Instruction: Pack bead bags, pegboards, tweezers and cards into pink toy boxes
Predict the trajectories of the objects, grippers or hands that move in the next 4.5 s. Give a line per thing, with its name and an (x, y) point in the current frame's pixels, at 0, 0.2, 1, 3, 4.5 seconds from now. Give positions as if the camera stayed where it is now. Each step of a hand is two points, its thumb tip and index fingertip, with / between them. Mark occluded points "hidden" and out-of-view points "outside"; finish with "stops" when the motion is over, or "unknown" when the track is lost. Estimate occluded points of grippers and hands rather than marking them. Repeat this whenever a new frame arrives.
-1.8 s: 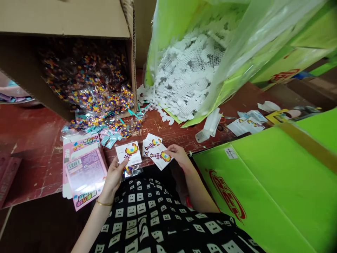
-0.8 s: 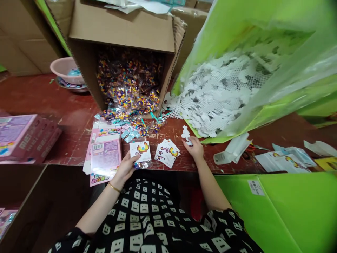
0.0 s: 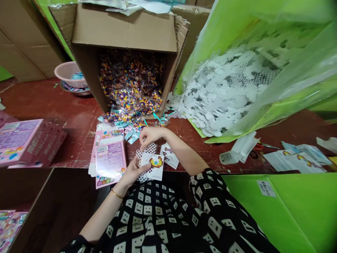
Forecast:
pink toy box: (110, 162) (110, 162) (110, 162) (118, 172) (144, 181)
pattern card with bead bag: (152, 167) (142, 158) (138, 154) (116, 146) hidden
white mesh pegboard: (145, 156) (131, 149) (128, 153) (100, 146) hidden
teal tweezers: (157, 117) (156, 116) (152, 111) (119, 142) hidden
left hand: (149, 164)/(147, 152) (140, 155)/(136, 148) (135, 150)/(132, 146) (116, 165)/(111, 161) (140, 162)/(131, 152)
right hand: (140, 150)/(143, 147) (143, 120)/(144, 120) (150, 118)/(149, 116) (109, 139)/(114, 137) (151, 163)/(157, 154)

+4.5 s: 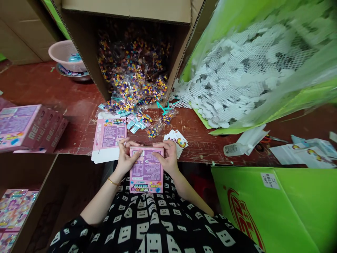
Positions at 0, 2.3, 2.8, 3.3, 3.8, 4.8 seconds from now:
pink toy box: (146, 169) hidden hidden hidden outside outside
pink toy box: (111, 137) (111, 137) (111, 137) (111, 137) (114, 136) (125, 145)
right hand: (154, 153)/(160, 144) (160, 139)/(159, 140) (230, 146)/(227, 138) (251, 148)/(248, 148) (146, 131)/(148, 134) (115, 131)/(106, 117)

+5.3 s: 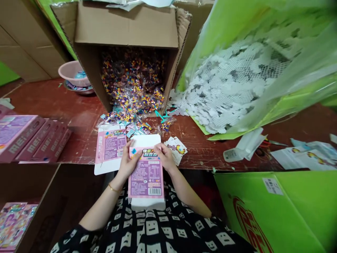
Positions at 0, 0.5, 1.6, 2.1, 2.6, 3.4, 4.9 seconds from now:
pink toy box: (146, 172) (149, 179) (148, 176) (152, 174) (154, 175) (143, 182) (110, 152)
left hand: (141, 151)/(136, 145) (142, 151)/(139, 148) (148, 155)/(141, 148) (148, 155)/(140, 147) (150, 158)/(143, 150) (131, 177)/(128, 164) (113, 150)/(93, 139)
right hand: (155, 146)/(154, 150) (153, 152)/(152, 150) (164, 161)/(163, 153) (165, 151)/(167, 148) (169, 151)/(170, 149) (164, 182)/(159, 177) (133, 115)/(133, 115)

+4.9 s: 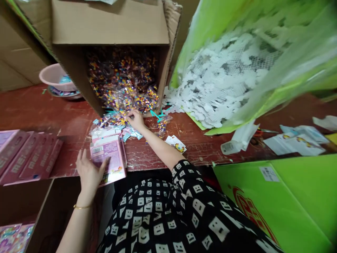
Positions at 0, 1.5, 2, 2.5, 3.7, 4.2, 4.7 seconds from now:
teal tweezers: hidden hidden hidden (191, 104) (164, 139) (149, 141) (145, 150)
white mesh pegboard: hidden hidden hidden hidden (143, 158) (141, 155) (138, 153)
left hand: (110, 157)/(87, 148) (153, 155)/(146, 150) (145, 155)/(143, 150) (147, 153)/(144, 150) (151, 157)/(147, 152) (145, 153)/(143, 149) (141, 151)/(141, 146)
right hand: (128, 117)/(128, 117) (158, 138)/(161, 139) (161, 112)/(162, 107) (187, 101)/(185, 105) (154, 134)/(154, 137) (153, 150)/(146, 145) (150, 160)/(143, 152)

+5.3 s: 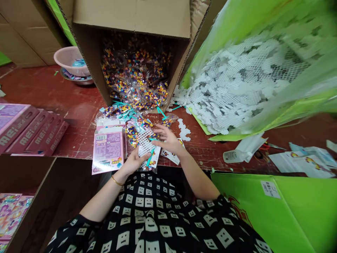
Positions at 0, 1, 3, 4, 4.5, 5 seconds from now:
pink toy box: (108, 151) (111, 154) (143, 180) (145, 182) (132, 138) outside
pattern card with bead bag: (149, 151) (147, 127) hidden hidden hidden hidden
teal tweezers: (151, 153) (147, 129) hidden hidden hidden hidden
white mesh pegboard: (146, 141) (148, 118) hidden hidden hidden hidden
left hand: (151, 154)/(149, 145) (114, 153)/(109, 149) (136, 152)/(135, 150) (147, 164)/(140, 159) (129, 158)/(133, 149) outside
right hand: (152, 144)/(152, 132) (148, 115)/(146, 114) (143, 152)/(143, 148) (155, 156)/(149, 156) (152, 126)/(153, 119) (144, 143)/(144, 141)

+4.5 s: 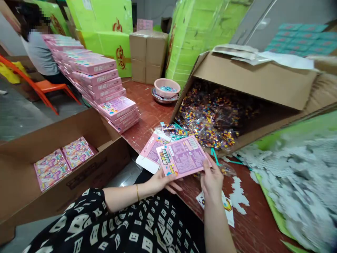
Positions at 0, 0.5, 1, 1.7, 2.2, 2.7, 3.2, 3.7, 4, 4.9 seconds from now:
pink toy box: (182, 157) (111, 101) (117, 100) stops
pink toy box: (152, 150) (152, 150) (152, 150) (154, 155) (169, 154) (190, 184) (187, 207) (192, 210) (193, 208) (198, 213)
left hand: (176, 172)/(177, 167) (108, 103)/(111, 110) unknown
right hand: (209, 160)/(211, 154) (190, 169)/(188, 167) (167, 162)/(165, 160) (170, 152)/(172, 148) (177, 158)/(174, 161) (212, 173)/(223, 166) (211, 189)/(209, 183) (219, 196)/(209, 188) (215, 202)/(216, 186) (222, 222)/(215, 221)

